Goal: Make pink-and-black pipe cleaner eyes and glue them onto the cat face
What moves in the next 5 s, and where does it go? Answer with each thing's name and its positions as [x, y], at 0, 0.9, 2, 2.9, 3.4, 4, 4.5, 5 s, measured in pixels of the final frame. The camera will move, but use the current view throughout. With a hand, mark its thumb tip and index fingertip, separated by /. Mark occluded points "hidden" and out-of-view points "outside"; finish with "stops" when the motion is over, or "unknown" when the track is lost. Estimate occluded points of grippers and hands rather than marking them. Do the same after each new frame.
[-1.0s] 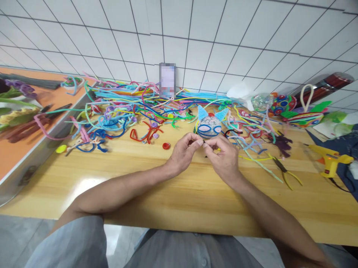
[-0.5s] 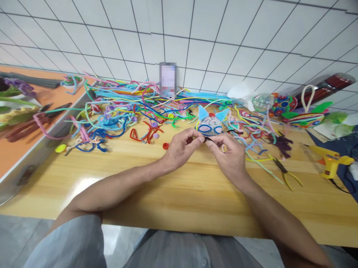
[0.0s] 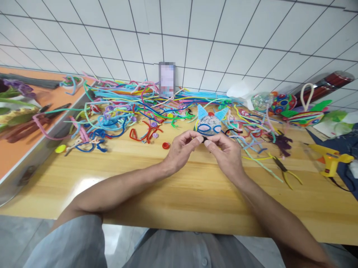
right hand: [207, 141]/[206, 145] [206, 142]/[206, 147] [206, 142]/[208, 147] [203, 143]/[204, 148] [205, 142]/[204, 145] [206, 143]/[206, 146] [204, 142]/[201, 139] [205, 142]/[200, 141]

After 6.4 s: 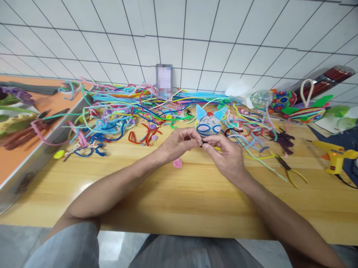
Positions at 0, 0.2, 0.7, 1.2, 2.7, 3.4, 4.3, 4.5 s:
left hand: [202, 143]/[199, 146] [202, 145]/[197, 148] [202, 145]/[198, 147] [198, 146]/[196, 149] [202, 144]/[200, 148] [206, 143]/[204, 147] [211, 144]/[203, 148] [207, 144]/[202, 146]
right hand: [205, 145]/[202, 142] [203, 146]/[202, 145] [202, 146]/[203, 145] [201, 148]/[199, 146] [204, 142]/[205, 144] [207, 141]/[209, 139] stops

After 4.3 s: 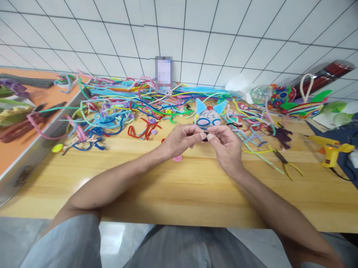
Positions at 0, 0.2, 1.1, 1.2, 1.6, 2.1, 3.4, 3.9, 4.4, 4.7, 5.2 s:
black pipe cleaner coil: [205, 138] [205, 138] [215, 164] [216, 165] [215, 165] [211, 166] [201, 151] [198, 148] [199, 152] stops
yellow hot glue gun: [331, 147] [331, 147] [331, 147] [331, 147] [331, 147] [331, 147] [331, 147] [292, 146] [257, 145] [237, 144] [234, 146]
left hand: [211, 137]/[203, 141] [207, 137]/[202, 139] [217, 163]/[212, 165] [218, 164]/[213, 166] [217, 167]/[212, 171] [212, 169]/[210, 171] [200, 152]/[197, 158] [196, 147]/[196, 153] [196, 151]/[197, 156] stops
right hand: [206, 134]/[207, 131] [206, 134]/[207, 131] [217, 159]/[215, 161] [216, 161]/[215, 162] [218, 166]/[213, 164] [214, 167]/[211, 166] [318, 157]/[318, 163] unknown

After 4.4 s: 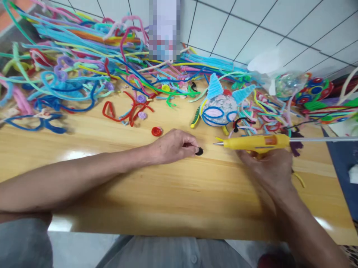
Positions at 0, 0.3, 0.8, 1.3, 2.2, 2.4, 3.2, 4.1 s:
yellow hot glue gun: [273, 149] [245, 144] [240, 145] [238, 145] [242, 146] [239, 146] [242, 146] [242, 145]

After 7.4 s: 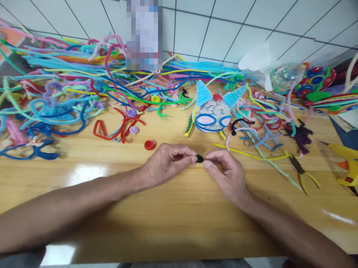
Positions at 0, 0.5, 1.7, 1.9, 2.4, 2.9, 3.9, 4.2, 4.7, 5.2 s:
right hand: [206, 161]/[206, 160] [204, 162]/[204, 159] [205, 165]/[203, 162] [206, 165]/[204, 159] [205, 166]/[200, 160] [205, 165]/[201, 160] [206, 166]/[199, 158] [207, 167]/[199, 158] [207, 167]/[199, 156] [207, 168]/[200, 154]

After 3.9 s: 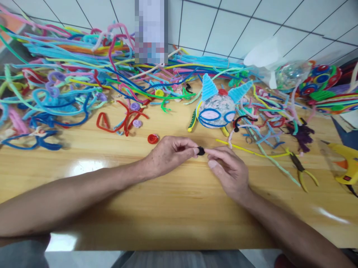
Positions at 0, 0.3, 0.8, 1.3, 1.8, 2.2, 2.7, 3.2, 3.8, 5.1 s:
right hand: [209, 160]/[203, 152] [209, 161]/[202, 152] [210, 162]/[203, 150] [210, 162]/[203, 149] [212, 161]/[204, 149] [212, 160]/[204, 151] [211, 158]/[204, 152] [210, 158]/[205, 152] [207, 157]/[205, 156] [209, 158]/[213, 157]

